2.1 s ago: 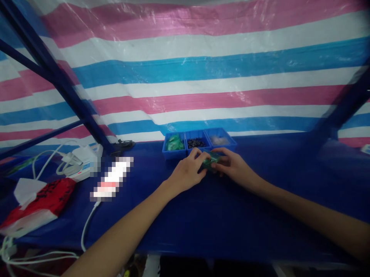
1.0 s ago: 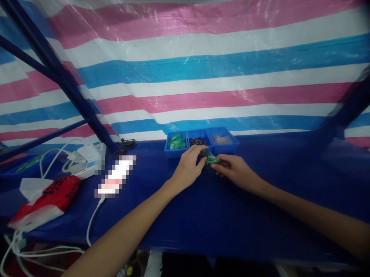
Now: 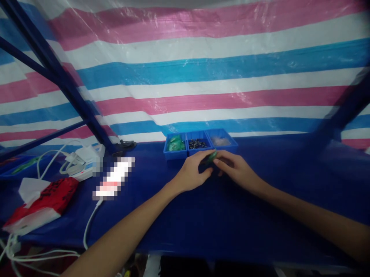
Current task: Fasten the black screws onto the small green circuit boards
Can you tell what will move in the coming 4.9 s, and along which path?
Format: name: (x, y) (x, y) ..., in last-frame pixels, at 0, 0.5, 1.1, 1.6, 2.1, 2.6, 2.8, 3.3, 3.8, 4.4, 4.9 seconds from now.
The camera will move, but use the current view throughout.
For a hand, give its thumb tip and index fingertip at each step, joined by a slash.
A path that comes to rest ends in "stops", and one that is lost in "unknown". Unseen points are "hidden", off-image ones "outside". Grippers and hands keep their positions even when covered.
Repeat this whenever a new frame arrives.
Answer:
small green bag of circuit boards: (210, 159) (211, 157) (193, 145) (177, 143) (176, 144) (176, 144) (176, 144) (176, 144) (176, 144) (176, 144) hidden
left hand: (212, 169)/(217, 150) (205, 161)/(218, 154) (196, 150)/(192, 133) (171, 146)/(177, 142) (173, 142)/(175, 137) (180, 197)/(180, 186) (181, 198)/(181, 185) (181, 200)/(181, 186) (181, 201)/(181, 187) (181, 201)/(182, 188) (177, 138)/(180, 133)
right hand: (214, 161)/(209, 160) (214, 165)/(207, 159) (201, 144)/(203, 138) (183, 139)/(181, 138) (190, 144)/(187, 143) (257, 210)/(250, 194) (259, 200)/(255, 187) (258, 205)/(254, 190) (260, 208)/(254, 191) (259, 209)/(249, 193) (213, 174)/(203, 159)

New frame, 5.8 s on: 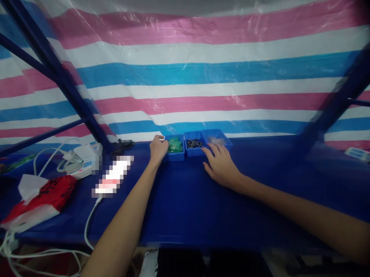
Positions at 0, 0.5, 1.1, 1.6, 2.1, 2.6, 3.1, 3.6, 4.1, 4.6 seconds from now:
bunch of green circuit board bags: (175, 145) (175, 146) (172, 157) (177, 163) (189, 156) (199, 158) (208, 166) (210, 171) (210, 172) (208, 170)
blue plastic tray: (174, 148) (174, 148) (172, 160) (176, 165) (184, 162) (196, 158) (204, 157) (198, 156) (195, 152) (203, 147)
left hand: (167, 143)/(165, 137) (169, 145)/(166, 133) (169, 141)/(167, 143) (175, 140)/(165, 150) unknown
right hand: (206, 161)/(203, 149) (207, 158)/(203, 148) (195, 185)/(182, 168) (195, 185)/(184, 170) (197, 172)/(190, 159) (199, 169)/(192, 149) (203, 171)/(192, 155) (214, 179)/(198, 165) (223, 202)/(204, 164) (210, 188)/(201, 163)

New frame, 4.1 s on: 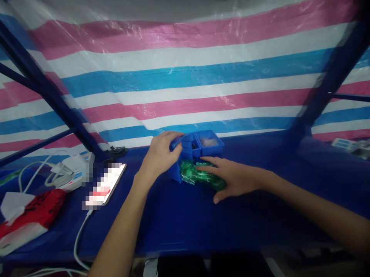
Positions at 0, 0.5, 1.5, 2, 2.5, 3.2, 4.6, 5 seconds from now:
bunch of green circuit board bags: (201, 175) (199, 173) (203, 179) (208, 178) (208, 178) (208, 178) (209, 174) (209, 174)
blue plastic tray: (179, 158) (183, 154) (163, 148) (165, 156) (165, 149) stops
left hand: (180, 143)/(186, 135) (191, 144)/(193, 139) (152, 129)/(152, 128) (159, 140)/(155, 138) (180, 154)/(183, 147) (179, 153)/(183, 151) (200, 168)/(197, 160) (196, 159)/(194, 158)
right hand: (215, 205)/(196, 167) (202, 191)/(192, 167) (203, 183)/(191, 166) (214, 157)/(205, 147) (215, 158)/(205, 149) (213, 160)/(206, 151) (215, 161)/(219, 159) (216, 156)/(216, 158)

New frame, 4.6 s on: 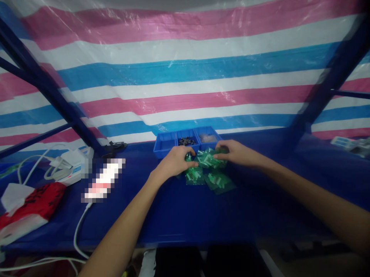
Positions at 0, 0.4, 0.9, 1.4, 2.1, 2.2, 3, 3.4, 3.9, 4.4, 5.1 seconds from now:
bunch of green circuit board bags: (207, 169) (207, 169) (208, 170) (207, 171) (199, 173) (198, 173) (200, 175) (200, 174) (200, 172) (199, 174) (199, 175)
left hand: (199, 164)/(195, 156) (194, 155)/(192, 153) (203, 165)/(201, 160) (203, 178)/(202, 160) (201, 192)/(195, 174) (199, 192)/(193, 177) (196, 193)/(194, 170) (211, 203)/(204, 175) (221, 197)/(215, 183) (195, 204)/(192, 182) (190, 195)/(187, 176)
right hand: (213, 157)/(217, 155) (214, 152)/(215, 154) (220, 154)/(220, 153) (214, 160)/(214, 153) (205, 166)/(203, 155) (205, 168)/(203, 156) (211, 182)/(202, 155) (214, 181)/(204, 162) (211, 172)/(202, 159) (221, 174)/(210, 157) (216, 178)/(208, 162)

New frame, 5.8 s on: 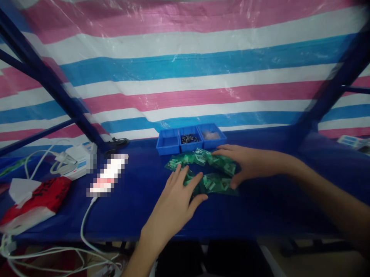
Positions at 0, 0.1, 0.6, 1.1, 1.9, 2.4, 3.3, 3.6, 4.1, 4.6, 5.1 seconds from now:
blue plastic tray: (190, 138) (190, 138) (190, 138) (190, 138) (190, 138) (190, 138) (190, 128) (206, 133) (208, 139) (202, 144) (197, 144)
heap of black screws: (189, 138) (189, 138) (189, 138) (189, 138) (189, 138) (189, 138) (190, 128) (204, 134) (209, 147) (204, 149) (198, 165)
left hand: (204, 196)/(202, 174) (208, 198)/(206, 177) (192, 172)/(193, 159) (183, 146)/(186, 143) (183, 145)/(185, 143) (184, 147)/(185, 143) (183, 141)/(185, 137) (197, 148)/(198, 145) (200, 168)/(192, 157) (197, 183)/(196, 160) (196, 182)/(198, 159)
right hand: (229, 188)/(210, 154) (232, 189)/(212, 154) (220, 159)/(209, 147) (209, 145)/(202, 141) (209, 142)/(201, 141) (209, 145)/(199, 141) (210, 132)/(207, 130) (214, 128)/(207, 132) (214, 139)/(216, 126) (208, 147)/(211, 127) (206, 152)/(209, 128)

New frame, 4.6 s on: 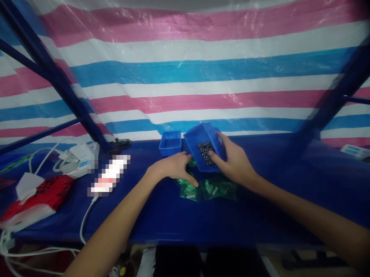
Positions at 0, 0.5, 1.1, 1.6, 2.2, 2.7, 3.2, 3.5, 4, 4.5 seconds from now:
blue plastic tray: (205, 148) (201, 147) (204, 147) (203, 122) (189, 142) stops
blue plastic tray: (212, 137) (212, 137) (212, 137) (212, 137) (212, 137) (211, 139) (210, 139) (213, 130) (207, 136) (202, 140)
heap of black screws: (206, 152) (200, 168) (203, 173) stops
clear plastic bag of small parts: hidden hidden hidden hidden hidden (213, 139) (212, 139) (217, 132) (211, 145) (207, 145)
left hand: (199, 186)/(198, 163) (198, 186)/(200, 163) (200, 173)/(201, 155) (194, 147)/(190, 129) (183, 148)/(186, 145) (182, 146)/(186, 146) (183, 148)/(185, 139) (186, 140)/(184, 128) (204, 148)/(200, 132) (205, 160)/(204, 144)
right hand: (210, 151)/(214, 131) (208, 155)/(212, 132) (219, 158)/(212, 133) (214, 125)/(216, 111) (199, 136)/(198, 133) (223, 139)/(221, 140) (221, 140)/(220, 143) (228, 131)/(227, 134) (220, 138)/(220, 132) (214, 146)/(221, 127)

